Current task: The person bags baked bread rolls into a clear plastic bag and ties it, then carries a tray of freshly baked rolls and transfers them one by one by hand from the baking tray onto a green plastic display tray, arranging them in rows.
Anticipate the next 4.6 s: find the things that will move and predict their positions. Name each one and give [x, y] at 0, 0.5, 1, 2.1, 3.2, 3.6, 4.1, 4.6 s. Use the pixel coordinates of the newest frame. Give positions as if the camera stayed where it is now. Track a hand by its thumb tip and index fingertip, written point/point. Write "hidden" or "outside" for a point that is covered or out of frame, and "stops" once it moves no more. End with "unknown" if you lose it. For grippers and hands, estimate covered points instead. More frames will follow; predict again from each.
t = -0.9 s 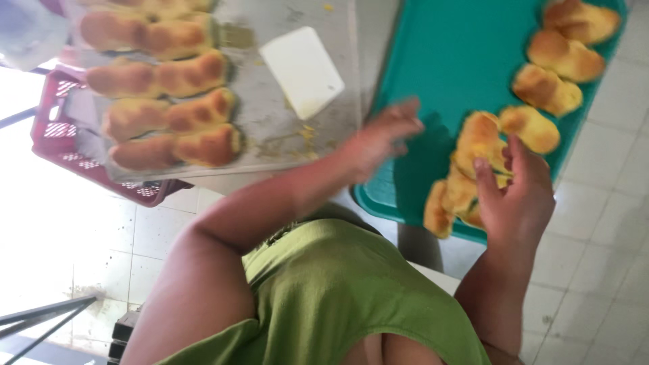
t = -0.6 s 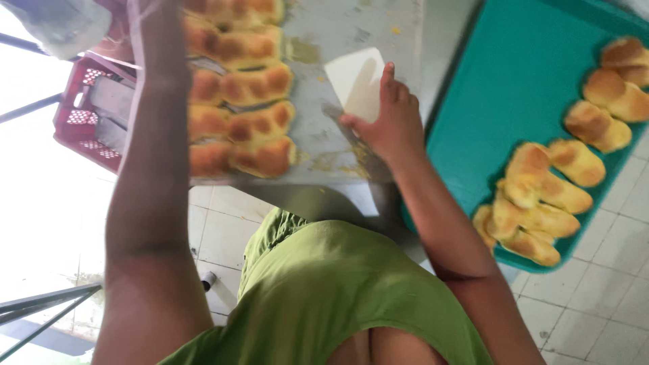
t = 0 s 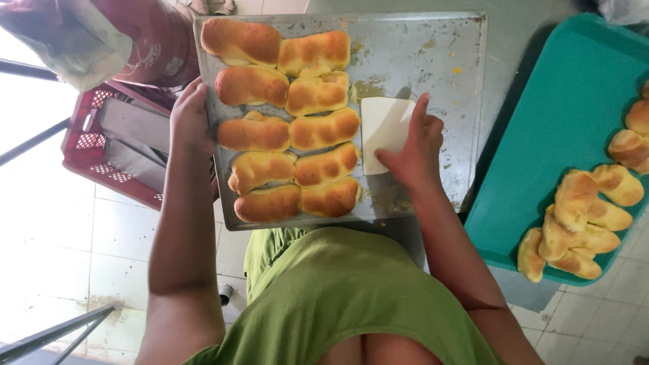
metal baking tray: [343, 117] [335, 109] [336, 95] [339, 103] [318, 99] [317, 98] [318, 97] [321, 102]
white plastic dough scraper: [387, 134] [415, 81] [377, 32] [354, 53] [340, 116] [379, 104] [378, 157] [340, 169]
left hand: [201, 82]/[217, 71] [201, 90]/[211, 76] [200, 81]/[207, 63] [198, 77]/[205, 65] [176, 91]/[180, 76] [174, 88]/[178, 72] [177, 107]/[179, 95] [180, 100]/[182, 86]
right hand: [377, 155]/[432, 96] [429, 80]/[432, 68] [377, 15]/[388, 15] [370, 43]/[372, 50] [359, 109]/[362, 110] [399, 95]/[400, 94] [392, 155]/[390, 156] [369, 161]/[367, 160]

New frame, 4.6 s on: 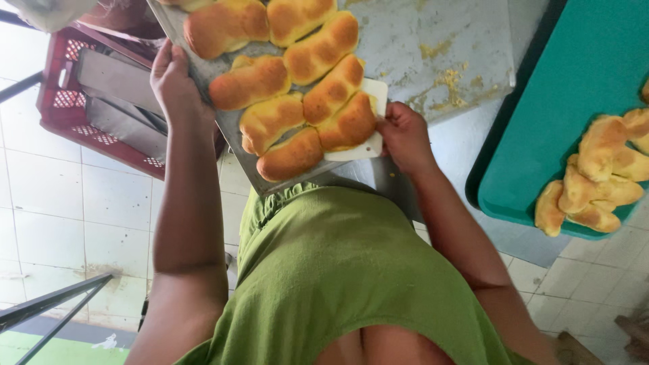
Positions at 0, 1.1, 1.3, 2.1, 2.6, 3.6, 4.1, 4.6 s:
metal baking tray: [333, 51] [339, 54] [343, 53] [309, 41] stops
white plastic dough scraper: [361, 122] [448, 33] stops
browned bread roll: [348, 124] [372, 112] [381, 106] [484, 113] [614, 99] [577, 115] [577, 115] [557, 120]
ridged golden bread roll: [334, 89] [334, 89] [334, 89] [368, 79] [349, 90] [283, 67] [339, 70] [323, 76]
pale golden bread roll: [601, 147] [601, 147] [601, 147] [601, 147] [601, 147] [601, 147] [601, 147] [615, 153]
left hand: [176, 44]/[177, 28] [190, 68]/[189, 52] [195, 62]/[181, 45] [342, 116]/[346, 45] [311, 106]/[323, 71] [276, 86]/[250, 27] [344, 82]/[344, 31] [562, 113]/[570, 106]
right hand: [386, 118]/[384, 117] [368, 109]/[388, 95] [372, 117]/[415, 67] [448, 126]/[484, 98] [624, 95]/[643, 99] [521, 162]/[603, 144] [518, 157]/[596, 138] [534, 158]/[563, 153]

